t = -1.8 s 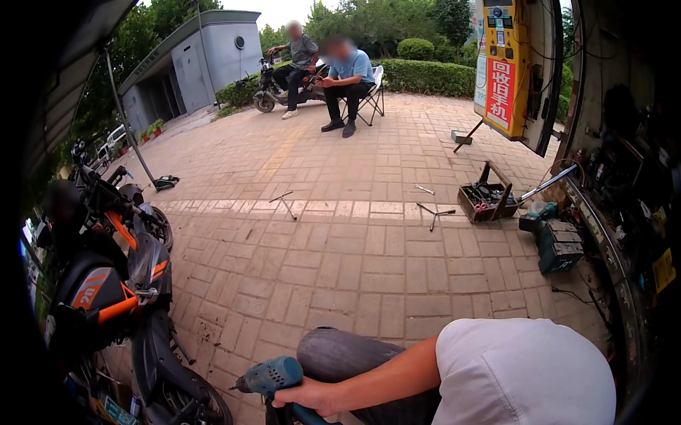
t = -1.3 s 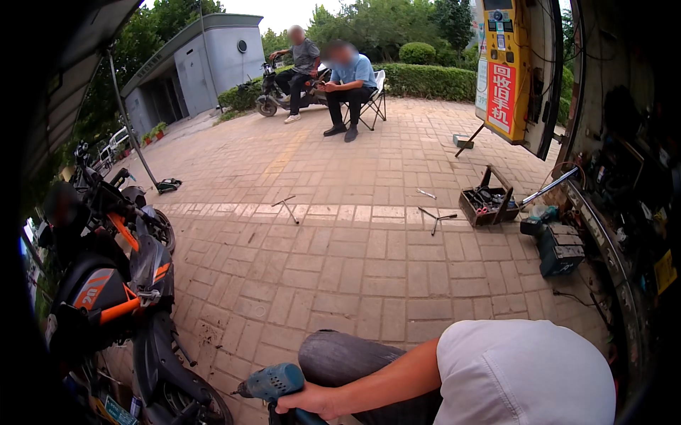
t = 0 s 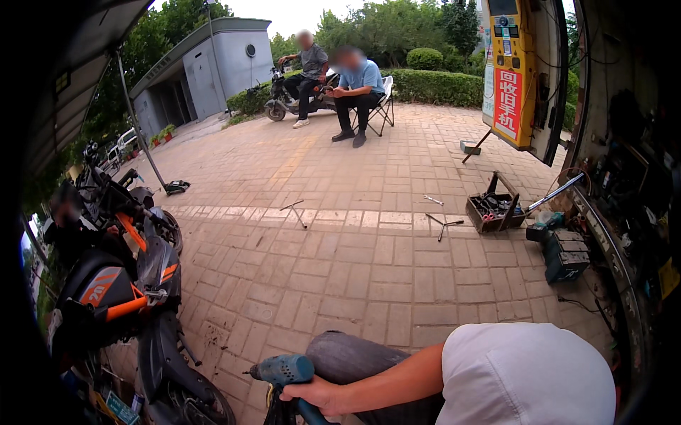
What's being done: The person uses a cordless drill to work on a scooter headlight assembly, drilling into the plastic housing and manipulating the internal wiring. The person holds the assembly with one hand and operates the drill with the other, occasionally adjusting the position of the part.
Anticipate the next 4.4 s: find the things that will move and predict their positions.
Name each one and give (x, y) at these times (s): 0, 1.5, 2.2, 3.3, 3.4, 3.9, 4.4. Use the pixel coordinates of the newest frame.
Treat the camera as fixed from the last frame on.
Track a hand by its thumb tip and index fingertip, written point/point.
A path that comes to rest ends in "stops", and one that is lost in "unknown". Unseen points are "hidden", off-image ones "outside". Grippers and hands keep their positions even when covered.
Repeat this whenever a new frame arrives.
black scooter headlight housing with wires: (279, 410) outside (286, 413) (285, 413) (288, 411) outside outside
right hand: (282, 391)/(279, 389) (291, 389)/(288, 382) (282, 397)/(282, 397) (285, 406)/(283, 401) (287, 406)/(283, 399) (292, 393)/(285, 385) (282, 401)/(279, 396)

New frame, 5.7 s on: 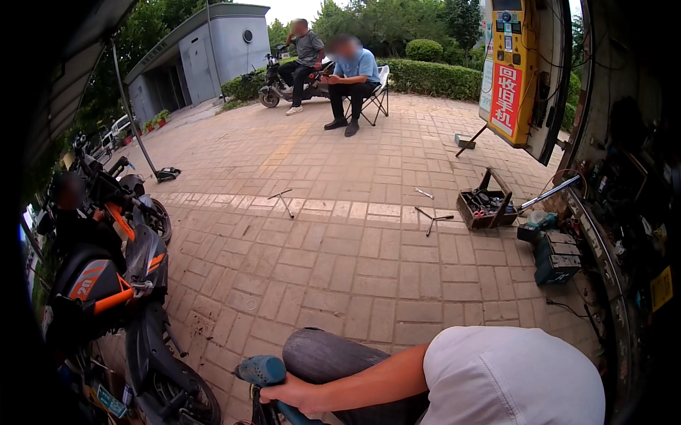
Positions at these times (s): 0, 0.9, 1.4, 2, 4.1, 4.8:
teal cordless drill: (264, 375) (270, 375) (265, 379) (262, 380) outside outside
black scooter headlight housing with wires: (262, 412) outside outside outside outside outside
right hand: (260, 393)/(259, 390) (268, 391)/(261, 380) (274, 400)/(256, 386) (269, 399)/(253, 385) outside outside

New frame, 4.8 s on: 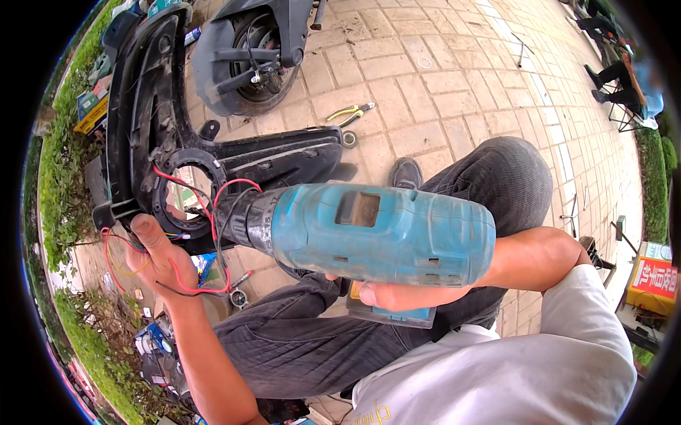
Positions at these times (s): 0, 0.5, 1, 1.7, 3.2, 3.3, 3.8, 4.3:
teal cordless drill: (367, 235) (373, 237) (370, 234) (372, 237) (375, 247) stops
left hand: (136, 216)/(161, 208) (144, 224)/(158, 218) (146, 218)/(152, 215) (143, 203)/(154, 211) (145, 193)/(146, 194) (143, 190)/(147, 193) stops
right hand: (362, 296)/(352, 272) (369, 296)/(362, 278) (367, 296)/(354, 274) (365, 298)/(359, 283) (376, 311)/(362, 295) (377, 313)/(363, 299) (370, 306)/(354, 295) (367, 312)/(355, 302)

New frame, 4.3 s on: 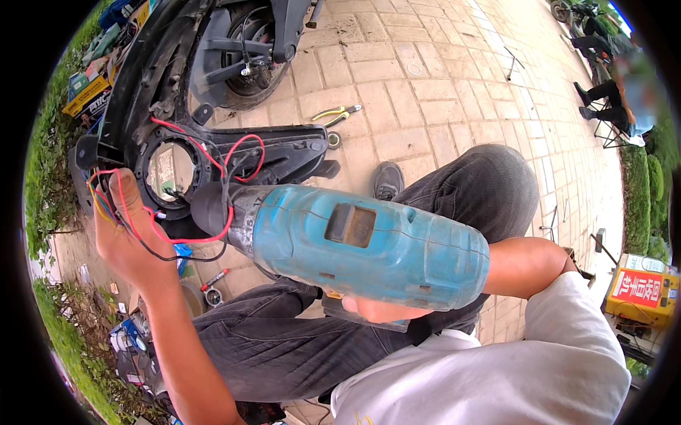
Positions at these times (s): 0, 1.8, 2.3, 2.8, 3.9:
teal cordless drill: (356, 246) (332, 241) hidden hidden (391, 188)
black scooter headlight housing with wires: (173, 145) (174, 139) hidden hidden (246, 107)
right hand: (350, 314)/(338, 303) (336, 316)/(287, 224) (327, 299)/(281, 213) (319, 268)/(292, 209) (348, 272)/(318, 201)

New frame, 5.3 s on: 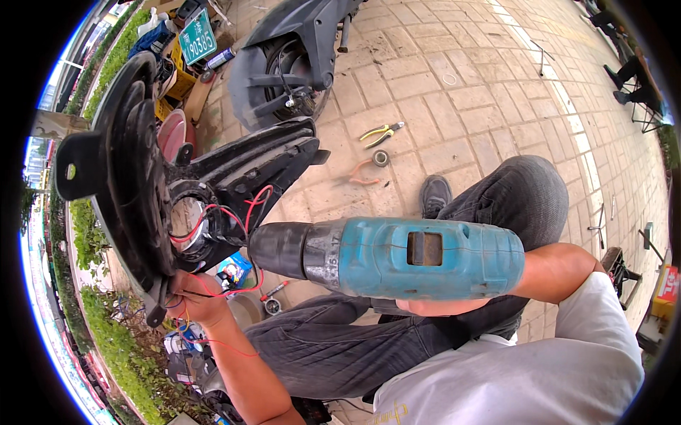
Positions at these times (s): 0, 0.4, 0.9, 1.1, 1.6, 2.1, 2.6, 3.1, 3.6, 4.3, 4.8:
teal cordless drill: (404, 259) (399, 256) (391, 259) (393, 262) (388, 259) (393, 251) (374, 256) (377, 256) (372, 258) (381, 247) (469, 191)
black scooter headlight housing with wires: (176, 191) (188, 190) (193, 184) (192, 186) (194, 182) (197, 176) (195, 163) (191, 164) (196, 164) (204, 163) (185, 182)
left hand: (169, 270)/(161, 255) (167, 269)/(168, 250) (163, 264)/(174, 246) (157, 267)/(172, 244) (165, 256)/(174, 241) (161, 240)/(171, 224) (149, 233)/(159, 221) (150, 227)/(146, 220) (148, 226)/(160, 224) (165, 208)/(169, 213) (159, 209)/(168, 214)
right hand: (411, 306)/(390, 287) (396, 308)/(387, 291) (393, 312)/(386, 298) (392, 314)/(383, 299) (387, 309)/(382, 296) (392, 304)/(385, 291) (393, 318)/(374, 295) (393, 315)/(373, 290) (395, 318)/(375, 292) (395, 310)/(381, 290) (462, 277)/(419, 237)

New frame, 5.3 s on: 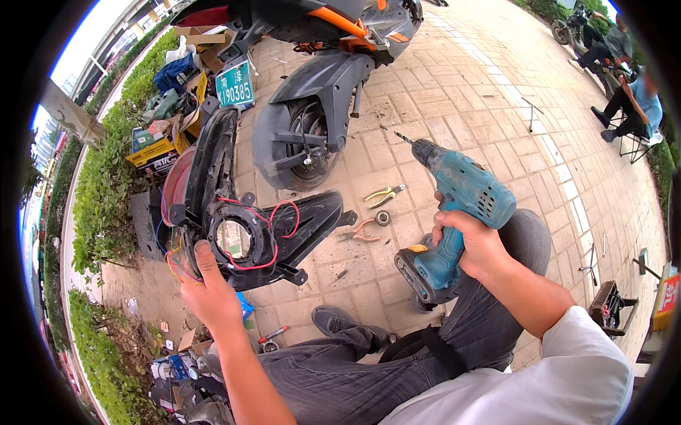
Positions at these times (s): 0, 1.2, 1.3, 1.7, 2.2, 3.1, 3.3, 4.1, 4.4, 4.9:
teal cordless drill: (463, 199) (368, 207) (360, 221) (371, 252) (442, 285) stops
black scooter headlight housing with wires: (234, 221) (226, 205) (220, 215) (228, 233) hidden hidden hidden hidden hidden hidden
left hand: (200, 242)/(213, 252) (187, 228)/(205, 228) (181, 237)/(198, 235) (185, 257)/(198, 247) (228, 213)/(234, 224) (244, 240)/(251, 236) (250, 235)/(257, 233) (260, 244)/(262, 245) (267, 256)/(254, 257) (250, 237)/(249, 232)
right hand: (444, 218)/(440, 199) (374, 229)/(383, 212) (367, 241)/(375, 226) (378, 253)/(379, 240) (278, 242)/(254, 202) (281, 209)/(284, 220) (282, 226)/(276, 242) (296, 197)/(324, 210) (288, 225)/(302, 235) (290, 228)/(285, 247)

